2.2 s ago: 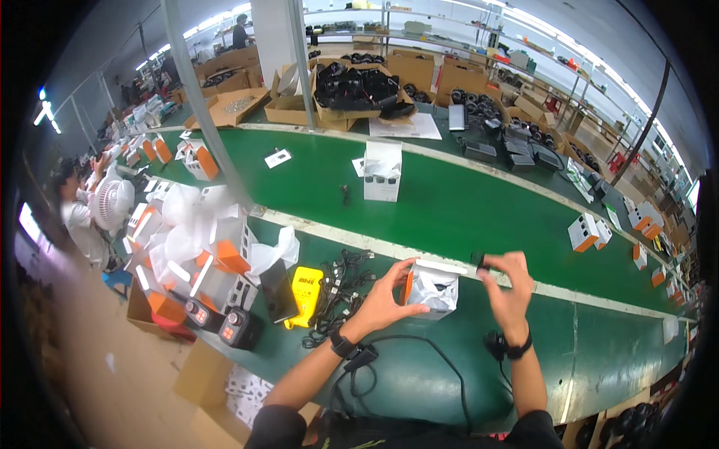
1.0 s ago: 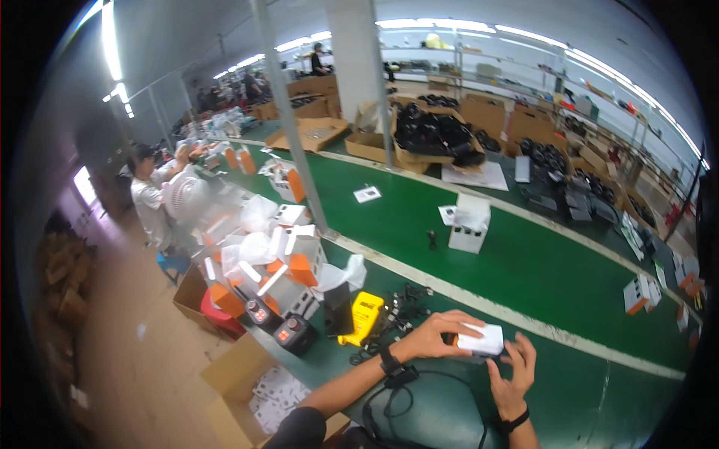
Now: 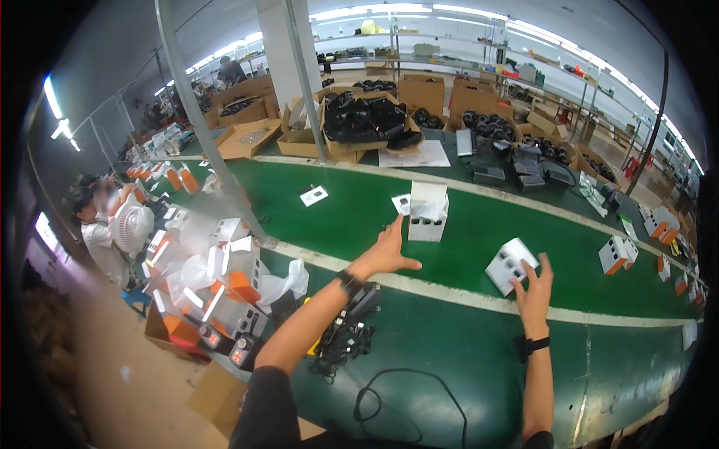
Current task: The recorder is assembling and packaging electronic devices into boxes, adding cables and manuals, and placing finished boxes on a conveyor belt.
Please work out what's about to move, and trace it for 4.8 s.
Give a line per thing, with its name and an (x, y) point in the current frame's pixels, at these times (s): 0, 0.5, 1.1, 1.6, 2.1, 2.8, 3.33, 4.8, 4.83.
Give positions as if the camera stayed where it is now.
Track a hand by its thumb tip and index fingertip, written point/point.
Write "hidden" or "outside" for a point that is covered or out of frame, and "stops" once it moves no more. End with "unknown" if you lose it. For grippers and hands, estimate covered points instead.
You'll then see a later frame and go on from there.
white and orange product box: (511, 267) (581, 260) stops
white and orange product box: (427, 212) (441, 256) (407, 338) (404, 340) (398, 338) (404, 349) (403, 345) (560, 244) (560, 244)
small coiled black cable: (327, 248) (327, 248) (401, 259) (382, 347) (394, 347) hidden hidden hidden hidden
white paper manual: (401, 204) (401, 204) (401, 204) (401, 204) (401, 204) (401, 204) (401, 204) (461, 244) (461, 246)
white paper manual: (313, 195) (313, 195) (313, 195) (313, 195) (313, 195) (313, 195) (313, 195) (395, 251) (398, 251)
left hand: (425, 269)/(407, 217) (437, 281)/(423, 250) (404, 345)/(393, 325) (410, 344)/(397, 324) (396, 345)/(393, 320) (401, 366)/(413, 348) (394, 368)/(413, 350) (397, 256)/(390, 248) (399, 256)/(392, 248)
right hand: (519, 281)/(528, 264) (495, 282)/(494, 268) (426, 261)/(419, 255) (421, 355)/(414, 344) (416, 348)/(414, 335) (421, 370)/(426, 362) (414, 369)/(419, 349) (463, 248)/(471, 245) (464, 250)/(473, 245)

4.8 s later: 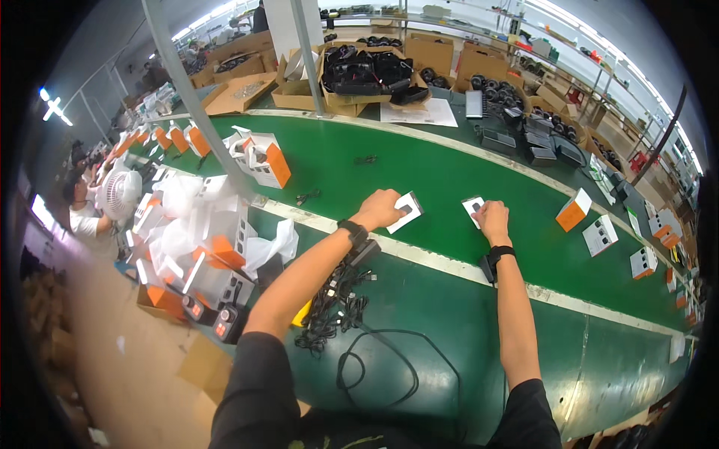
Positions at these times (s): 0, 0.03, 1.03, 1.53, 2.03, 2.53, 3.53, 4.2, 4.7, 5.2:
white paper manual: (474, 211) (475, 213) (253, 360) hidden hidden hidden hidden hidden hidden hidden
white paper manual: (404, 212) (407, 212) (227, 364) hidden hidden hidden hidden hidden hidden hidden
left hand: (405, 217)/(398, 207) (408, 217)/(401, 208) (247, 355)/(246, 348) (266, 383)/(256, 383) (343, 396)/(346, 384) (339, 387)/(342, 380) (371, 363)/(363, 364) (353, 352)/(356, 358) (411, 434)/(412, 435) (359, 376)/(361, 379)
right hand: (475, 216)/(484, 213) (476, 218)/(486, 213) (273, 362)/(254, 313) (352, 324)/(347, 281) (364, 335)/(358, 316) (372, 338)/(364, 329) (387, 391)/(371, 355) (394, 367)/(383, 338) (380, 340)/(368, 313) (384, 349)/(373, 322)

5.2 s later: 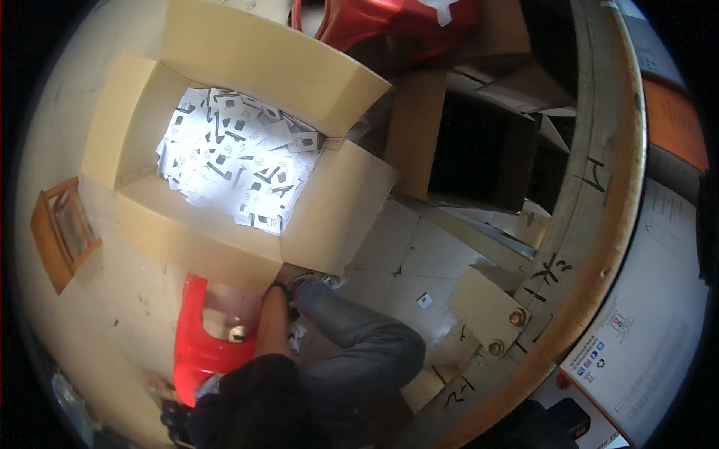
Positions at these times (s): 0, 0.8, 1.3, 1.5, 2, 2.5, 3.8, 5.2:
small coiled black cable: (535, 425) (535, 425) (535, 425) (535, 425) (535, 425) (483, 445) outside hidden
small coiled black cable: hidden (309, 274) outside outside outside hidden hidden hidden
left hand: (295, 264)/(291, 260) (310, 288)/(314, 272) outside outside outside outside outside outside
right hand: outside/(411, 433) outside outside outside outside outside/(479, 447) outside outside

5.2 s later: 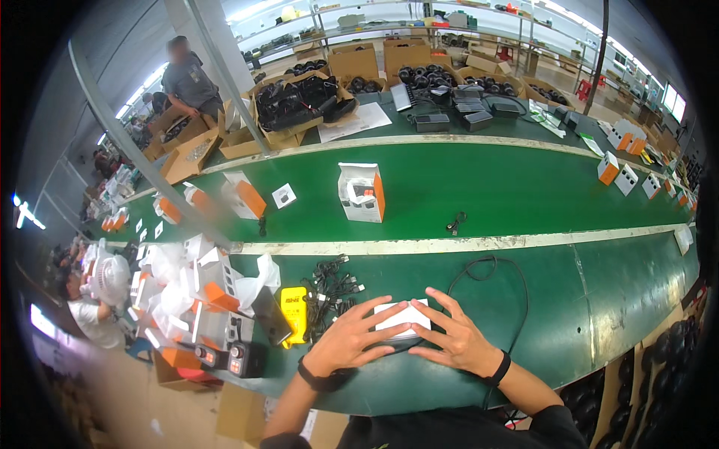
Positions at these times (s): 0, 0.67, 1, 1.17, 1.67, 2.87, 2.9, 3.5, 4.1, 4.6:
white and orange product box: (402, 321) (534, 185) (577, 182) stops
white and orange product box: (362, 194) (362, 194) (391, 209) (405, 266) (401, 299) (400, 300) (399, 299) (402, 296) (400, 298) (510, 174)
white and orange product box: (244, 196) (244, 196) (244, 196) (244, 196) (244, 196) (244, 196) (244, 196) (244, 196) (244, 196) (293, 188)
small coiled black cable: (456, 222) (456, 222) (439, 247) (429, 261) (393, 309) hidden hidden hidden hidden hidden
left hand: (392, 342)/(414, 324) (371, 214)/(336, 165) (390, 228)/(375, 198) (400, 287)/(384, 251) (397, 305)/(382, 276) (399, 321)/(408, 306) (399, 321)/(408, 307) (400, 317)/(410, 306) (391, 325)/(407, 303) (296, 212)/(269, 180)
right hand: (419, 346)/(416, 326) (513, 189)/(526, 183) (448, 212)/(468, 217) (463, 212)/(468, 212) (412, 318)/(405, 310) (422, 316)/(415, 301) (422, 316)/(415, 300) (426, 317)/(417, 305) (417, 327)/(413, 306) (510, 181)/(517, 164)

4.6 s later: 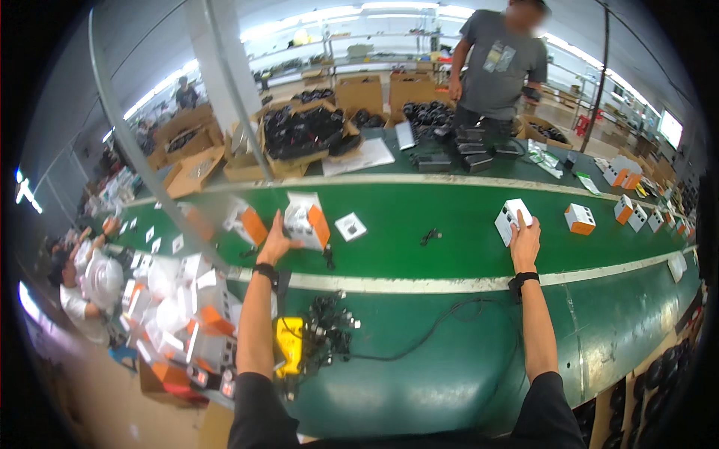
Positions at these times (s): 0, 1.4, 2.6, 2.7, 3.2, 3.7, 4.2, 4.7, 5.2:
white and orange product box: (513, 221) (576, 221) stops
white and orange product box: (306, 222) (383, 340) (385, 340) (386, 340) (387, 340) (385, 338) (389, 338) (408, 337) (531, 242)
small coiled black cable: (431, 237) (380, 336) (405, 333) (409, 332) (407, 334) (390, 338) hidden hidden hidden
left hand: (305, 244)/(282, 210) (371, 345)/(369, 322) (400, 331)/(391, 315) (406, 331)/(396, 316) (407, 333)/(406, 320) (388, 341)/(388, 318) (393, 359)/(402, 343) (379, 359)/(395, 347) (362, 361)/(364, 343)
right hand: (513, 228)/(520, 211) (407, 345)/(392, 335) (423, 341)/(423, 326) (426, 341)/(425, 326) (429, 343)/(426, 327) (416, 356)/(407, 341) (415, 351)/(409, 340) (404, 360)/(399, 340) (516, 253)/(523, 236)

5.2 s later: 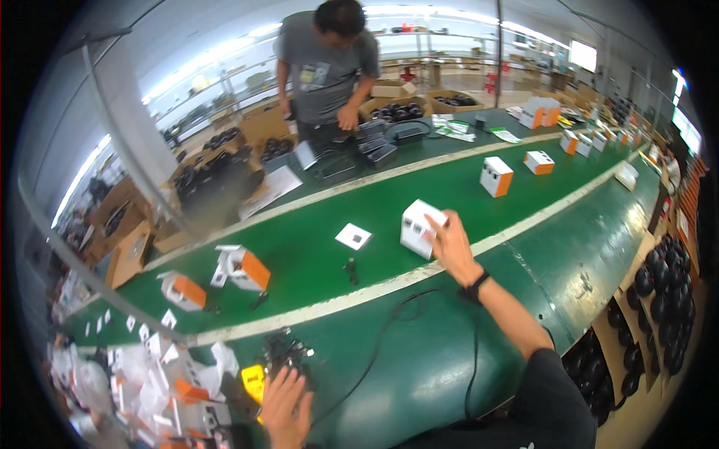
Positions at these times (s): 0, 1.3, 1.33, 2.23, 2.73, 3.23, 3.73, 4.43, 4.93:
white and orange product box: (424, 228) (397, 196) stops
white paper manual: (354, 237) (354, 237) (354, 237) (403, 233) (425, 191) (419, 184) (399, 185) (395, 188) (363, 210)
white paper manual: (219, 276) (219, 276) (219, 276) (255, 265) (258, 292) (203, 315) (200, 315) (216, 309) (196, 295)
white paper manual: (169, 320) (169, 320) (169, 320) (169, 320) (169, 320) (185, 320) (196, 320) (212, 312) (199, 304)
left hand: (313, 395)/(305, 379) (337, 421)/(332, 403) (336, 414)/(331, 395) (259, 269)/(245, 265) (259, 302)/(247, 288) (213, 313)/(196, 320) (211, 311)/(198, 316) (219, 311)/(208, 311) (209, 301)/(197, 295)
right hand: (430, 236)/(431, 217) (374, 263)/(380, 250) (373, 266)/(379, 253) (409, 242)/(413, 225) (421, 193)/(426, 197) (426, 186)/(430, 190) (407, 188)/(410, 188) (395, 192)/(399, 187) (368, 215)/(365, 212)

